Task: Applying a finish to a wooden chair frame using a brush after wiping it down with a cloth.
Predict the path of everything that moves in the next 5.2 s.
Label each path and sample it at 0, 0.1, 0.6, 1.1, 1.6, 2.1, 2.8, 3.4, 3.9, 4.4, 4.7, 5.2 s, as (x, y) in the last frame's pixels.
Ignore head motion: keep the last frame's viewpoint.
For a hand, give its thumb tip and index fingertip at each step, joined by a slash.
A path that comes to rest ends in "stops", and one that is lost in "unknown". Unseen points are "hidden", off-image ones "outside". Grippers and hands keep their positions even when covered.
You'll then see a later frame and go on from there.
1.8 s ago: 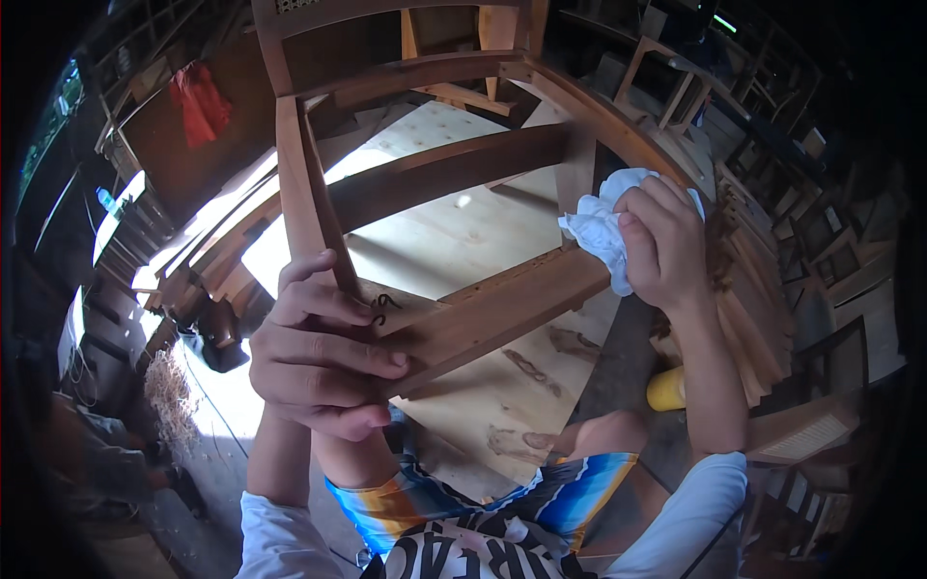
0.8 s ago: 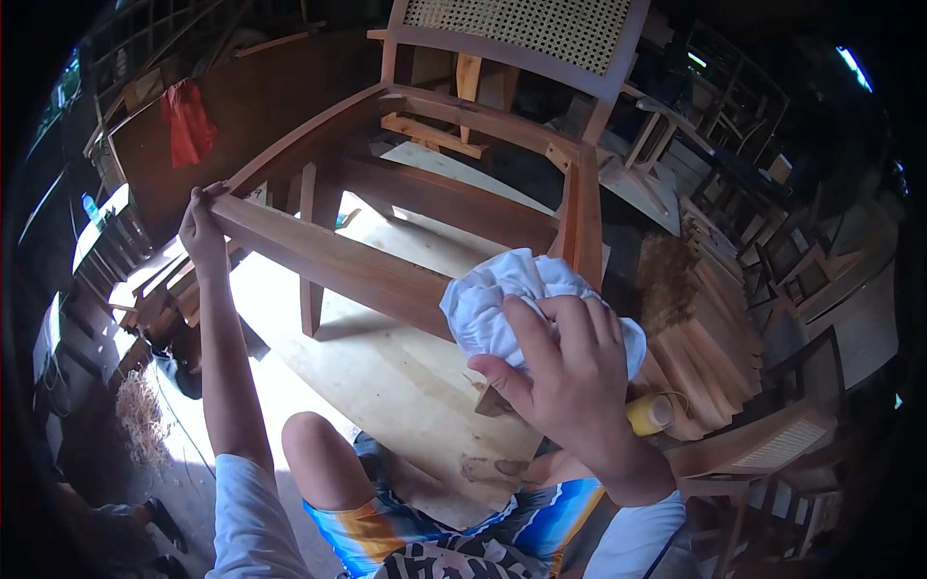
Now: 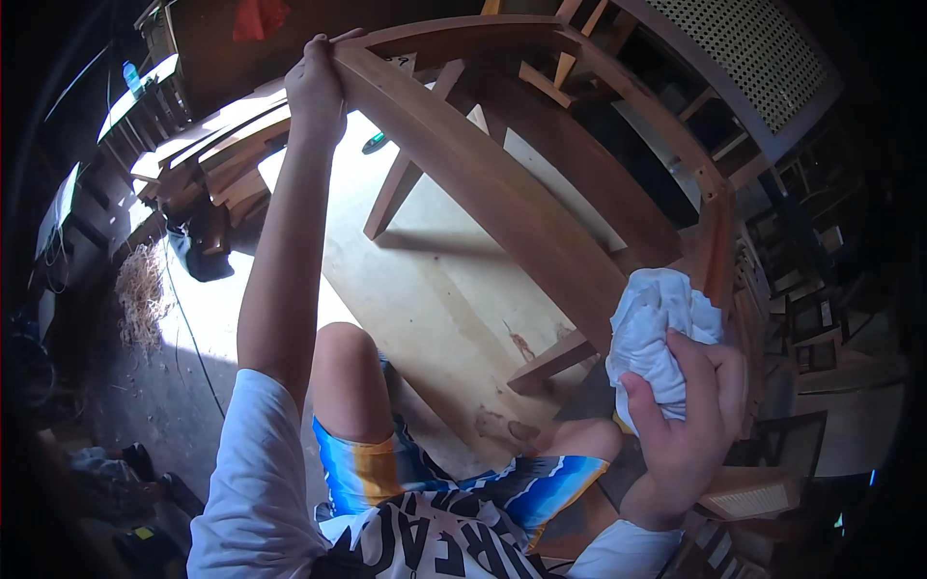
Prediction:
wooden chair frame with cane back: (572, 159) (591, 161) (586, 176) stops
white cloth: (655, 333) (667, 336) (577, 270) (398, 70) (442, 95) (411, 81) (542, 215) (571, 233) (693, 367) (695, 364) (739, 391) (699, 324)
left hand: (314, 39)/(361, 33) (328, 32)/(373, 31) (620, 538)/(686, 465) (379, 69)/(397, 63) (431, 102)/(448, 83) (372, 77)/(409, 68) (524, 250)/(525, 182) (578, 233)/(574, 186) (686, 447)/(696, 352) (682, 447)/(710, 391) (721, 442)/(731, 391) (620, 273)/(543, 241)
right hand: (623, 381)/(672, 343) (633, 381)/(685, 344) (622, 355)/(626, 265) (652, 368)/(654, 365) (585, 346)/(579, 342) (587, 352)/(585, 356) (579, 357)/(579, 358) (567, 354)/(566, 356) (568, 352)/(570, 351) (641, 350)/(640, 340) (640, 548)/(676, 460) (735, 340)/(706, 324)

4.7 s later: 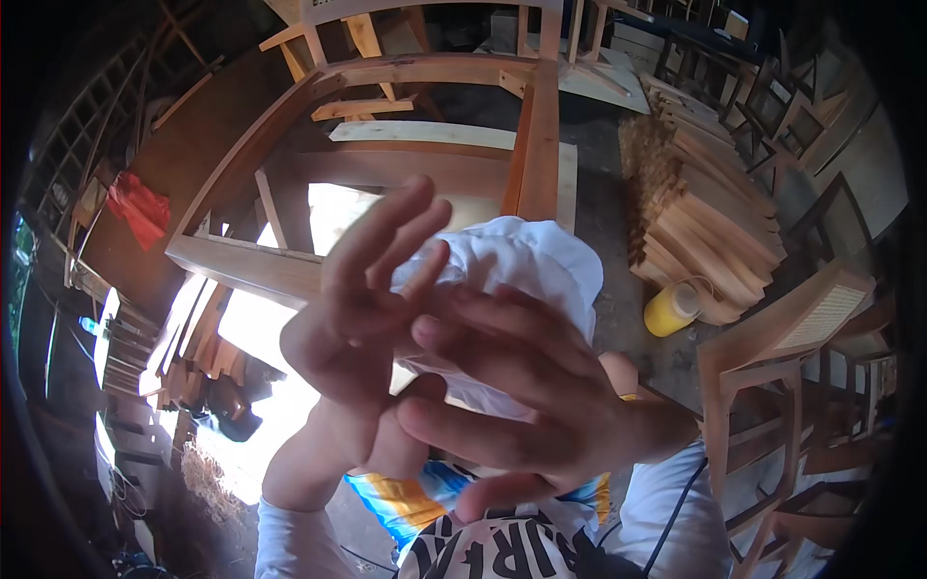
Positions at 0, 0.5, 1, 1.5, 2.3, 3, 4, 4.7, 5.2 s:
white cloth: (514, 275) (490, 225) (497, 204) (512, 168) (528, 127) (508, 79) (335, 83) (222, 218) (269, 234)
left hand: (427, 375)/(430, 301) (341, 263)/(300, 282) (341, 257)/(304, 281) (446, 408)/(433, 404) (423, 333)/(428, 309) (453, 339)/(452, 318) (411, 328)/(405, 323) (449, 326)/(442, 314) (449, 325)/(442, 310)
right hand: (464, 525)/(406, 415) (521, 210)/(517, 213) (525, 184)/(529, 197) (532, 143)/(540, 165) (534, 104)/(544, 108) (489, 69)/(507, 63) (317, 88)/(325, 81) (212, 218)/(211, 213) (268, 222)/(263, 229)

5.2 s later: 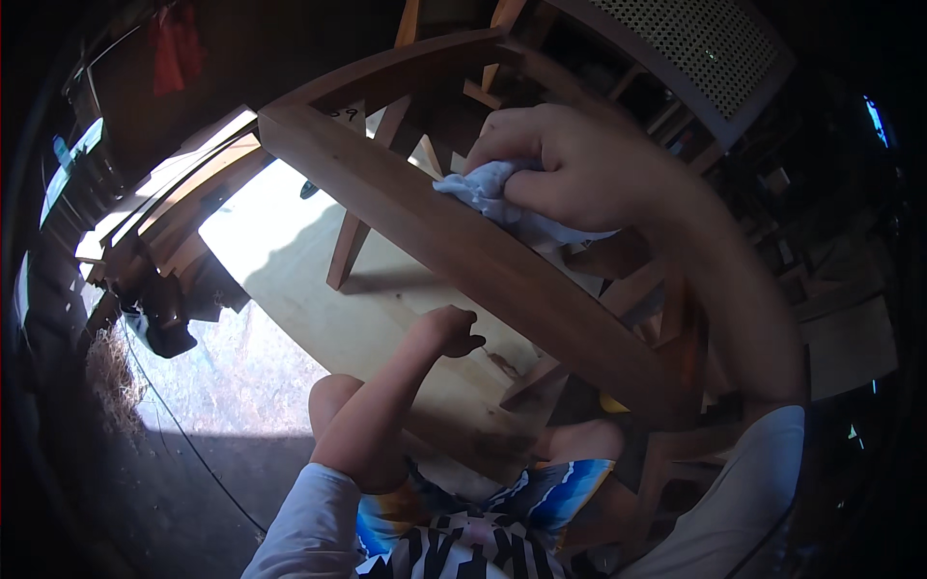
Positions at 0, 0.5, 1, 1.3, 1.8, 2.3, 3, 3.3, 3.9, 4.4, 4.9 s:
white cloth: (492, 195) (660, 317) (747, 265) (787, 286) (680, 218) (678, 178) (637, 325) (623, 298) (549, 367) (624, 308) (606, 295)
left hand: (477, 341)/(471, 322) (470, 336)/(478, 314) (461, 355)/(451, 329) (465, 352)/(457, 326) (475, 359)/(471, 334) (478, 363)/(480, 337) (487, 349)/(479, 332) (506, 357)/(501, 348) (544, 365)/(543, 357) (617, 367)/(613, 325) (594, 318)/(582, 290)
right hand: (513, 186)/(477, 180) (686, 312)/(654, 301) (803, 280)/(784, 250) (802, 334)/(797, 276) (678, 215)/(679, 197) (676, 174)/(677, 169) (613, 347)/(623, 334) (604, 313)/(628, 304) (556, 354)/(565, 345) (610, 344)/(597, 340) (590, 347)/(571, 349)

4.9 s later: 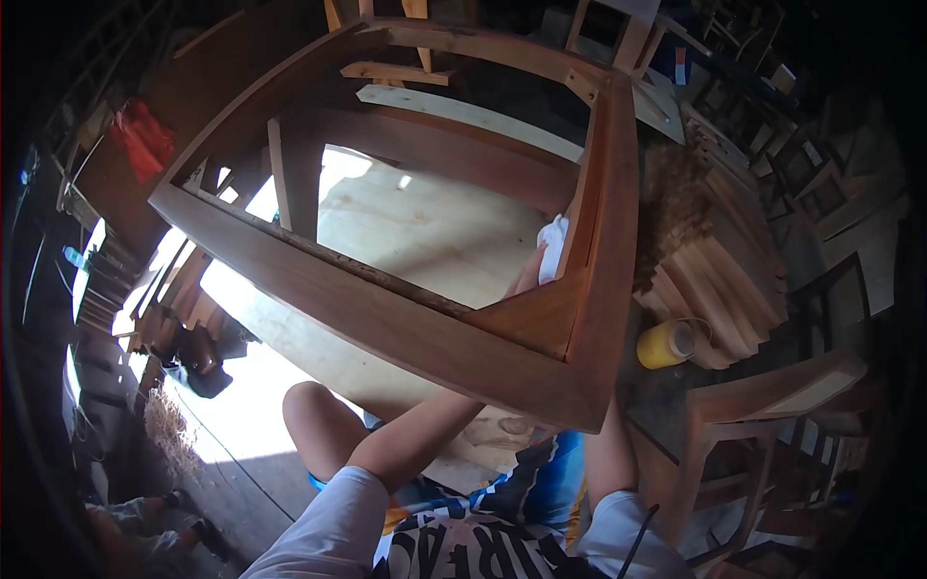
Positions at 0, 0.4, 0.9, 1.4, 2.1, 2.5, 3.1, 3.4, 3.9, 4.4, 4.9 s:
white cloth: (552, 246) (525, 332) (501, 310) (562, 261) (504, 150) (328, 111) (353, 100) (481, 139) (356, 104) (306, 130) (296, 138)
left hand: (539, 277)/(523, 247) (505, 297)/(509, 276) (495, 283)/(509, 271) (528, 244)/(525, 227) (500, 153)/(495, 123) (323, 101)/(314, 97) (360, 101)/(346, 96) (478, 147)/(471, 125) (354, 108)/(349, 99) (317, 92)/(307, 93) (311, 90)/(295, 98)
right hand: (584, 305)/(565, 311) (572, 302)/(551, 316) (565, 307)/(551, 315) (561, 310)/(548, 321) (567, 313)/(552, 326) (562, 313)/(551, 325) (557, 312)/(547, 323) (550, 316)/(545, 324) (553, 318)/(547, 328) (549, 313)/(545, 317) (550, 311)/(543, 316)

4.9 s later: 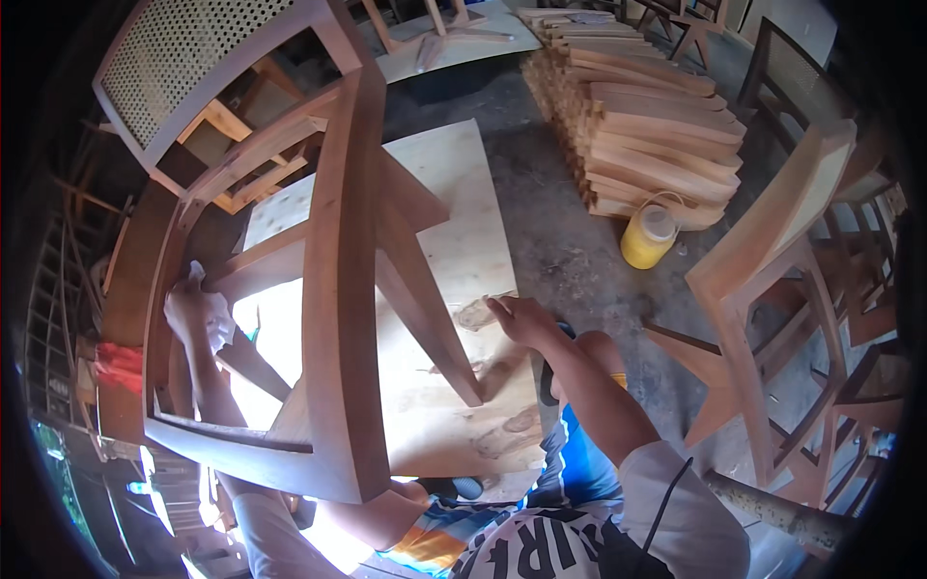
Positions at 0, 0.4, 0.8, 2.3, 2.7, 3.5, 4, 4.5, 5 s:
wooden chair frame with cane back: (275, 261) (275, 261) (275, 261) (262, 305) (268, 304) (267, 296) (261, 303) stops
white cloth: (211, 311) (211, 312) (424, 412) (382, 261) (402, 279) (395, 217) (402, 286) (394, 318) (415, 321)
left hand: (193, 273)/(191, 283) (191, 282)/(190, 285) (390, 417)/(388, 406) outside/(270, 493) outside/(271, 486) outside/(264, 490) stops
right hand: (488, 303)/(493, 306) (484, 304)/(491, 308) (473, 379)/(460, 376) (374, 263)/(373, 226) (392, 246)/(386, 214) (390, 217)/(377, 195) (392, 266)/(386, 238) (389, 317)/(396, 271) (397, 341)/(399, 312)

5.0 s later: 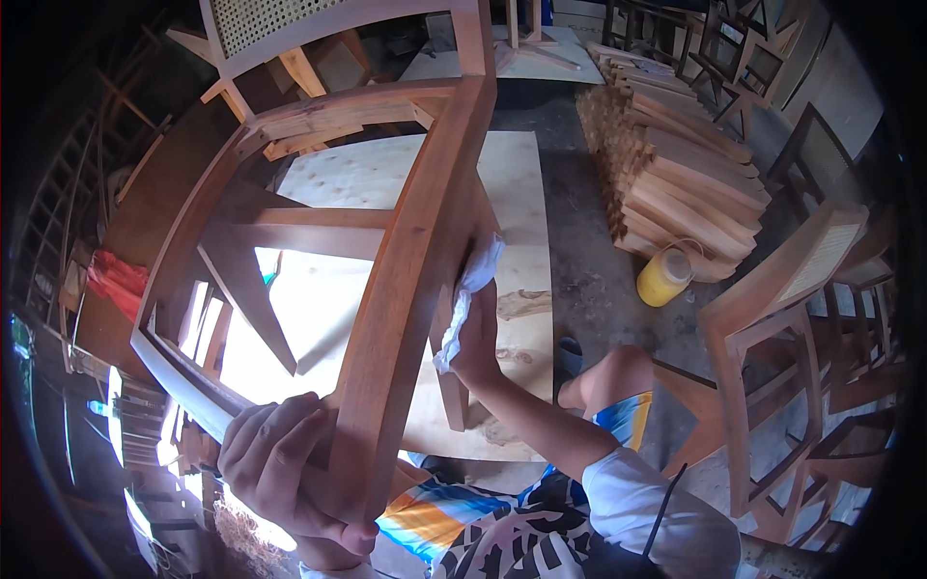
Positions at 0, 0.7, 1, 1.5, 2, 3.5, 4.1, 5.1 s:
wooden chair frame with cane back: (326, 232) (338, 236) (337, 231) (339, 232) (346, 230) (353, 222) (353, 193) (353, 193)
white cloth: (472, 289) (464, 375) (469, 272) (466, 279) (476, 328) hidden (463, 334) hidden
left hand: (399, 537)/(315, 418) (403, 535)/(318, 420) (397, 528)/(318, 418) (392, 522)/(316, 424) (401, 522)/(325, 420) (397, 493)/(334, 407) (405, 474)/(399, 449) (277, 351)/(274, 345)
right hand: (452, 304)/(458, 278) (445, 387)/(473, 350) (432, 316)/(465, 266) (429, 322)/(460, 270) (442, 361)/(467, 314) (489, 337)/(509, 314) (508, 306)/(545, 280) (550, 318)/(569, 297)

